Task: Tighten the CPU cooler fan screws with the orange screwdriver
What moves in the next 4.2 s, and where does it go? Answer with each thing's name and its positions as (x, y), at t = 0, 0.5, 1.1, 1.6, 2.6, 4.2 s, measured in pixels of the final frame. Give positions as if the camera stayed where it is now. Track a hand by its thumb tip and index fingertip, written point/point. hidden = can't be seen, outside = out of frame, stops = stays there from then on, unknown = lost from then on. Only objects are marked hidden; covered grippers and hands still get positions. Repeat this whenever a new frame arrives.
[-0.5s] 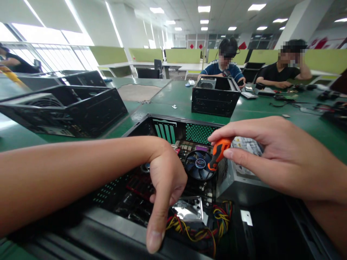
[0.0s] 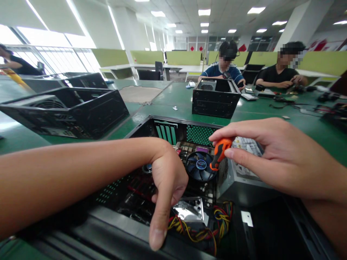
orange and black screwdriver: (219, 156) (215, 154) (225, 136) (221, 139) (225, 138) (217, 151)
left hand: (145, 241)/(153, 204) (141, 250)/(156, 207) outside/(126, 222) outside/(130, 223) outside/(123, 229) (168, 178)/(164, 171)
right hand: (228, 149)/(210, 148) (222, 150)/(203, 141) (231, 130)/(217, 121) (226, 133)/(214, 128) (230, 130)/(219, 125) (224, 143)/(211, 137)

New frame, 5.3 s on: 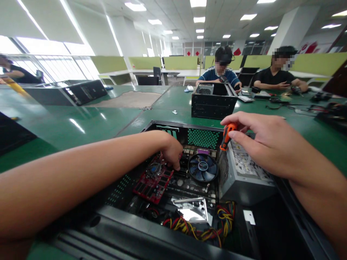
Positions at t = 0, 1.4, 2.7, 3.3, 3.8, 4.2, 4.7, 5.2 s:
orange and black screwdriver: (226, 139) (225, 139) (218, 155) (218, 156) (221, 160) (217, 158) (226, 132) (225, 139)
left hand: (179, 171)/(168, 167) (179, 168)/(169, 166) (181, 170)/(171, 167) (197, 153)/(186, 162) (195, 160)/(185, 166) stops
right hand: (232, 132)/(221, 130) (227, 134)/(221, 133) (220, 150)/(212, 147) (218, 152)/(210, 149) (217, 161)/(226, 156) (219, 157)/(211, 153) (230, 127)/(220, 118) (228, 132)/(216, 125)

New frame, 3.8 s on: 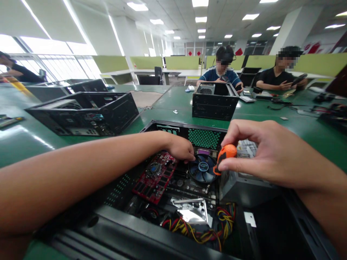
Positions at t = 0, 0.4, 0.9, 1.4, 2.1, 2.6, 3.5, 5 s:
orange and black screwdriver: (222, 161) (218, 159) (228, 132) (226, 139) (226, 141) (224, 145) (217, 158) (225, 141)
right hand: (218, 162)/(227, 157) (220, 158)/(212, 154) (232, 127)/(221, 118) (229, 132)/(217, 125) (224, 136)/(225, 136) (227, 137)/(219, 129) (219, 155)/(215, 153) (229, 134)/(215, 128)

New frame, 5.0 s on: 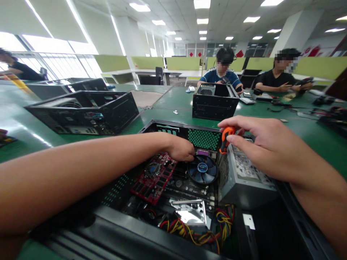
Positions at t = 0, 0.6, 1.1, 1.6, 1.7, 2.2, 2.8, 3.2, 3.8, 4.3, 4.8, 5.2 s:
orange and black screwdriver: (225, 142) (225, 141) (227, 140) (226, 143) (225, 142) (224, 140) (218, 157) (218, 155) (218, 156) (217, 158) (216, 156) (227, 138)
right hand: (229, 135)/(215, 129) (228, 135)/(217, 129) (231, 133)/(220, 127) (226, 136)/(219, 132) (229, 134)/(216, 127) (227, 134)/(215, 127) (224, 149)/(208, 146) (224, 148)/(209, 143) (224, 149)/(209, 145) (219, 154)/(213, 151) (223, 150)/(204, 140) (233, 132)/(222, 127)

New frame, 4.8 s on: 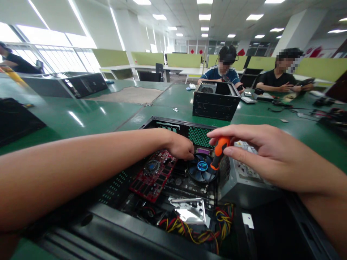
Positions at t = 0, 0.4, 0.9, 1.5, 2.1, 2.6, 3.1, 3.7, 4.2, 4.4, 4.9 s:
orange and black screwdriver: (219, 155) (230, 136) (228, 141) (228, 140) (227, 140) (220, 158) (220, 155) (220, 155) (223, 159) stops
right hand: (227, 149)/(207, 138) (237, 130)/(225, 126) (233, 134)/(219, 131) (231, 134)/(219, 127) (232, 134)/(219, 127) (228, 151)/(210, 147) (227, 148)/(210, 143) (225, 147)/(211, 143) (216, 161)/(217, 159) (216, 160)/(217, 157) (219, 159)/(219, 153)

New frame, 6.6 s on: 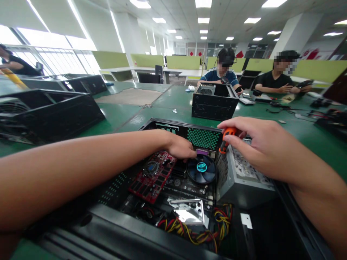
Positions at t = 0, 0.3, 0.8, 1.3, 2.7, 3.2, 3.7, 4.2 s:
orange and black screwdriver: (225, 142) (225, 142) (223, 142) (223, 143) (217, 158) (220, 161) (219, 157) (231, 134)
left hand: (195, 157)/(184, 166) (195, 161)/(186, 167) (192, 162)/(185, 166) (199, 158)/(187, 166) (203, 154)/(187, 164) (204, 158)/(189, 166) (204, 179)/(191, 166) (197, 157)/(189, 163)
right hand: (226, 136)/(217, 130) (227, 136)/(217, 131) (227, 140)/(217, 133) (224, 142)/(215, 135) (219, 158)/(206, 152) (214, 168)/(214, 161) (223, 154)/(209, 146) (233, 131)/(226, 123)

